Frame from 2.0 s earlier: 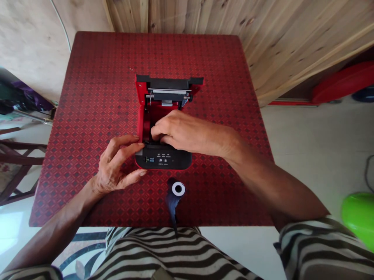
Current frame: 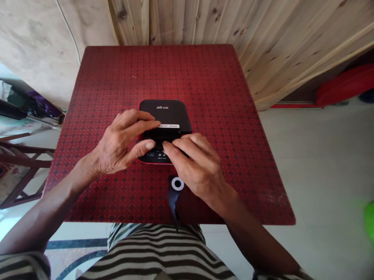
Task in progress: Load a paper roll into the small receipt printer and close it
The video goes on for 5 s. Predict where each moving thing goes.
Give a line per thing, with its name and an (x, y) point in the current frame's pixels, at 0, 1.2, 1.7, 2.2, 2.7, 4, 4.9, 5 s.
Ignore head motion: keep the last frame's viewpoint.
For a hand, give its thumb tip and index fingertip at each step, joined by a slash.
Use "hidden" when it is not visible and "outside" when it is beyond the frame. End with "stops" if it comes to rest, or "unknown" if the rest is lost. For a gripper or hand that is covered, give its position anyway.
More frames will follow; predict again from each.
black paper roll with white core: hidden hidden hidden hidden (160, 130) (221, 107) (199, 121) (199, 121)
left hand: (153, 146)/(163, 126) (149, 164)/(143, 146) (149, 164)/(143, 145) (150, 167)/(142, 145) (149, 165)/(143, 144) stops
right hand: (172, 151)/(160, 149) (186, 138)/(177, 142) (186, 139)/(178, 143) (184, 143)/(176, 137) (191, 136)/(184, 131) (214, 113)/(224, 105) (181, 189)/(174, 174) (178, 185)/(171, 177)

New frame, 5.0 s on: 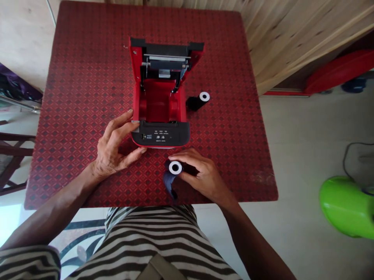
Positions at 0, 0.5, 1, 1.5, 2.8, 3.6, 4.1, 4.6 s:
black paper roll with white core: (174, 167) (166, 105) (156, 111) (155, 110) hidden hidden hidden hidden
left hand: (147, 149)/(140, 124) (145, 151)/(138, 123) (145, 150)/(138, 123) (145, 150)/(138, 123) (157, 161)/(166, 112) (153, 155)/(146, 115) (145, 149)/(138, 125) (145, 149)/(136, 124)
right hand: (175, 169)/(168, 161) (170, 116)/(157, 102) (158, 107)/(157, 112) (167, 106)/(149, 108) (171, 133)/(157, 133) (199, 125)/(195, 122) (181, 135)/(175, 117) (183, 134)/(176, 116)

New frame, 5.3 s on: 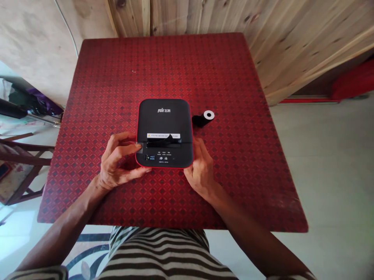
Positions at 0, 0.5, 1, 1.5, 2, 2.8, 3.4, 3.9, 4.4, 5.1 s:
red and black receipt printer: (165, 133) (165, 129) (164, 130) (166, 128) (165, 127) (164, 125) (163, 127) (164, 128) stops
black paper roll with white core: (205, 118) (205, 118) (205, 118) (205, 118) (205, 118) (205, 118) (303, 174) (162, 128) stops
black paper roll with white core: hidden (162, 132) (159, 128) (162, 123) (171, 146) (186, 183) stops
right hand: (186, 152)/(181, 134) (204, 145)/(192, 131) (160, 125)/(159, 126) (163, 127)/(160, 123) unknown

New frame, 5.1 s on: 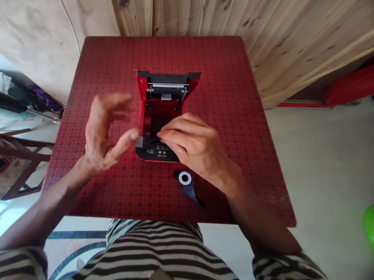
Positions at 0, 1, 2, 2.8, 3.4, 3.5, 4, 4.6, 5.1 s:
right hand: (164, 135)/(157, 140) (172, 150)/(159, 147) (179, 141)/(176, 127) (177, 142)/(176, 129) (178, 142)/(176, 131) (178, 142)/(176, 130) (176, 142)/(176, 127) (177, 142)/(177, 127) (195, 132)/(185, 125)

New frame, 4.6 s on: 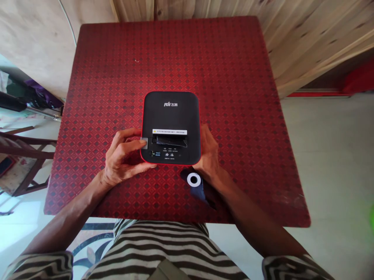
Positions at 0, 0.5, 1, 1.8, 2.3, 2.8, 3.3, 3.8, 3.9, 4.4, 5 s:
red and black receipt printer: (171, 128) (171, 126) (170, 125) (169, 124) (172, 120) (172, 125) (171, 124) (172, 125) (172, 125) (170, 127) (169, 130)
black paper roll with white core: hidden (167, 129) (163, 122) (221, 105) (213, 109) stops
black paper roll with white core: (191, 178) (191, 178) (191, 178) (191, 178) (191, 178) (195, 182) (169, 122) (165, 124) (164, 123) (166, 127) (166, 127)
left hand: (155, 165)/(145, 143) (155, 164)/(144, 142) (153, 164)/(145, 142) (154, 163)/(144, 140) (155, 164)/(146, 140) (155, 164)/(145, 140) (154, 165)/(146, 141) (154, 164)/(145, 141) (153, 164)/(146, 141) (150, 167)/(139, 136) (162, 101)/(170, 78)
right hand: (184, 141)/(183, 125) (206, 130)/(194, 123) (164, 123)/(162, 126) (218, 107)/(230, 100) (224, 138)/(230, 130) (195, 184)/(188, 174) (172, 125)/(163, 124) (170, 122)/(162, 125) (170, 122)/(161, 126) (168, 143)/(163, 140) (186, 148)/(173, 152)

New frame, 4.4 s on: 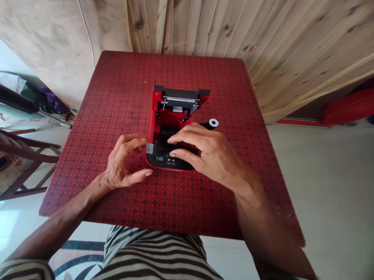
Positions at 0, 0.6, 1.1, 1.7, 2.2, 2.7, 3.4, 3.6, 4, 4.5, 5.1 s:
black paper roll with white core: (169, 136) (169, 136) (169, 136) (169, 136) (169, 136) (169, 136) (169, 136) (169, 136) (169, 136) (167, 132) (178, 128)
left hand: (153, 170)/(147, 141) (171, 113)/(177, 97) (166, 179)/(174, 140) (167, 176)/(174, 140) (157, 169)/(153, 146) (157, 168)/(152, 147) (157, 168)/(151, 148) (158, 169)/(151, 149) (158, 168)/(152, 149) (157, 169)/(152, 146) (158, 170)/(151, 144)
right hand: (171, 149)/(167, 146) (187, 154)/(175, 157) (187, 159)/(174, 157) (188, 161)/(185, 151) (198, 143)/(189, 143) (198, 143)/(188, 144) (198, 143)/(188, 144) (198, 143)/(189, 144) (201, 142)/(192, 142) (169, 132)/(165, 134) (178, 134)/(173, 130)

